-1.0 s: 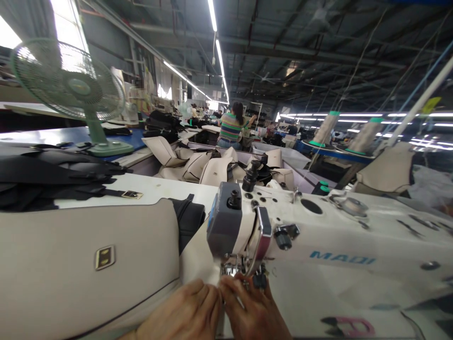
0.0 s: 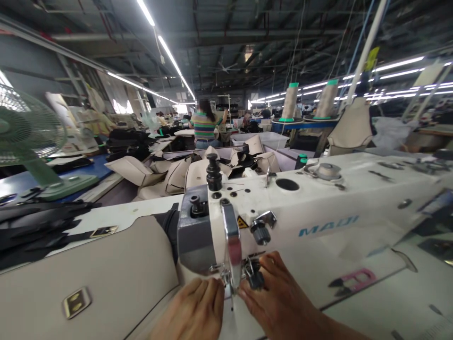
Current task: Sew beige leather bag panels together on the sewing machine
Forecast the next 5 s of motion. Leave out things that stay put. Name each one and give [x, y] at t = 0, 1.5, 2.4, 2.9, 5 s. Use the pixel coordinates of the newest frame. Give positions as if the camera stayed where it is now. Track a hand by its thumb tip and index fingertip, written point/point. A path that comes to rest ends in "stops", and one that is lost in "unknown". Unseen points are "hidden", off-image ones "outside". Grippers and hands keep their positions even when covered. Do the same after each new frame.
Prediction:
right hand: [241, 287]/[246, 296] [248, 280]/[241, 279] outside outside outside/[222, 335]

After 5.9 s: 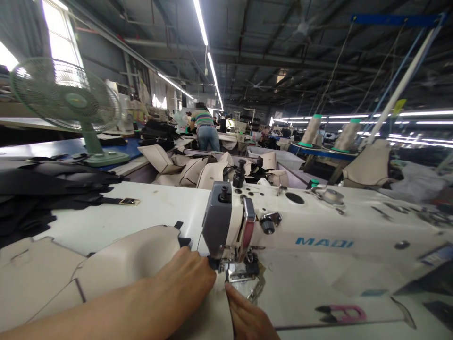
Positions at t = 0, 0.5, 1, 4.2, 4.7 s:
beige leather bag panel assembly: [124, 274] [119, 274] [110, 277] hidden outside
right hand: [234, 316]/[213, 300] [229, 311]/[211, 297] [226, 309]/[208, 298] unknown

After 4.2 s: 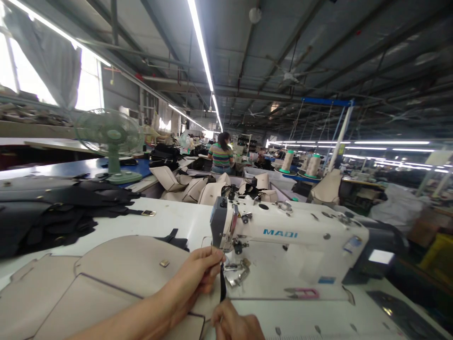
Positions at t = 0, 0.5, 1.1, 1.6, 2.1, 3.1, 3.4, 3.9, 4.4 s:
beige leather bag panel assembly: [117, 281] [123, 277] [129, 276] [130, 275] [131, 279] [135, 279] [134, 276] [148, 263] [151, 266]
left hand: [228, 251]/[222, 263] [227, 255]/[220, 258] [224, 252]/[214, 260] [222, 252]/[213, 261] [224, 250]/[218, 260] [219, 261]/[215, 267] [226, 285]/[227, 296] [228, 272]/[229, 281] [219, 261]/[219, 270]

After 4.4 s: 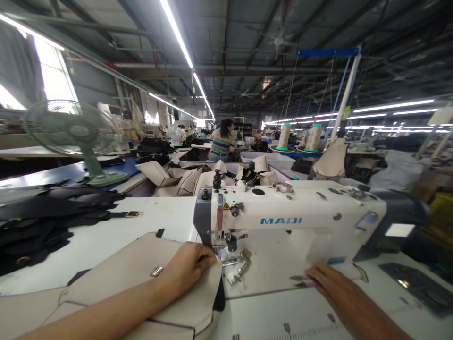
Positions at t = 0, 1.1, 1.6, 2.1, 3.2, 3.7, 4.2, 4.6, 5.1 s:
beige leather bag panel assembly: [124, 281] [126, 274] [128, 271] [122, 272] [122, 271] [123, 277] [122, 278] [126, 280] [127, 276]
pink thread snips: [306, 281] hidden hidden [265, 248] stops
left hand: [212, 259]/[214, 269] [209, 263]/[211, 273] [211, 260]/[216, 266] [204, 255]/[211, 261] [202, 256]/[210, 262] [204, 257]/[210, 261] [208, 255]/[210, 259] [207, 255]/[210, 260] [206, 264]/[217, 256]
right hand: [322, 288]/[308, 275] [226, 280]/[217, 286] [225, 263]/[229, 265] [237, 264]/[229, 254] [213, 288]/[207, 262] [212, 296]/[205, 268] [222, 266]/[218, 270] [218, 258]/[225, 257] [222, 255]/[225, 257]

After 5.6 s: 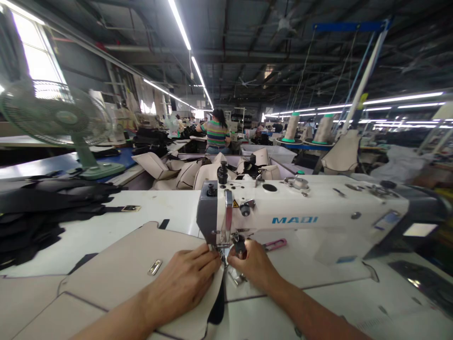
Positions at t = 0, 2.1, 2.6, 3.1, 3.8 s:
beige leather bag panel assembly: [124, 280] [134, 265] [33, 272] [40, 275] [40, 275]
left hand: [212, 273]/[224, 268] [183, 307]/[208, 283] [132, 303]/[146, 267] [214, 296]/[216, 310] [218, 339]/outside

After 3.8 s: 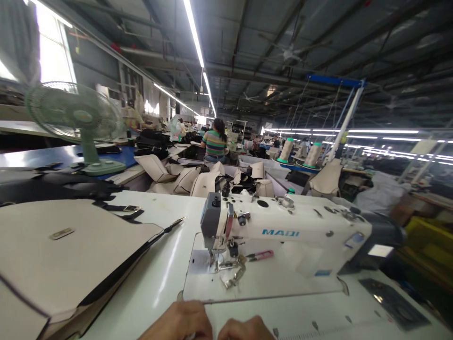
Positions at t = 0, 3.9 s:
left hand: [209, 325]/[209, 339] [206, 259]/[207, 261]
right hand: [229, 339]/outside [308, 266]/[309, 263]

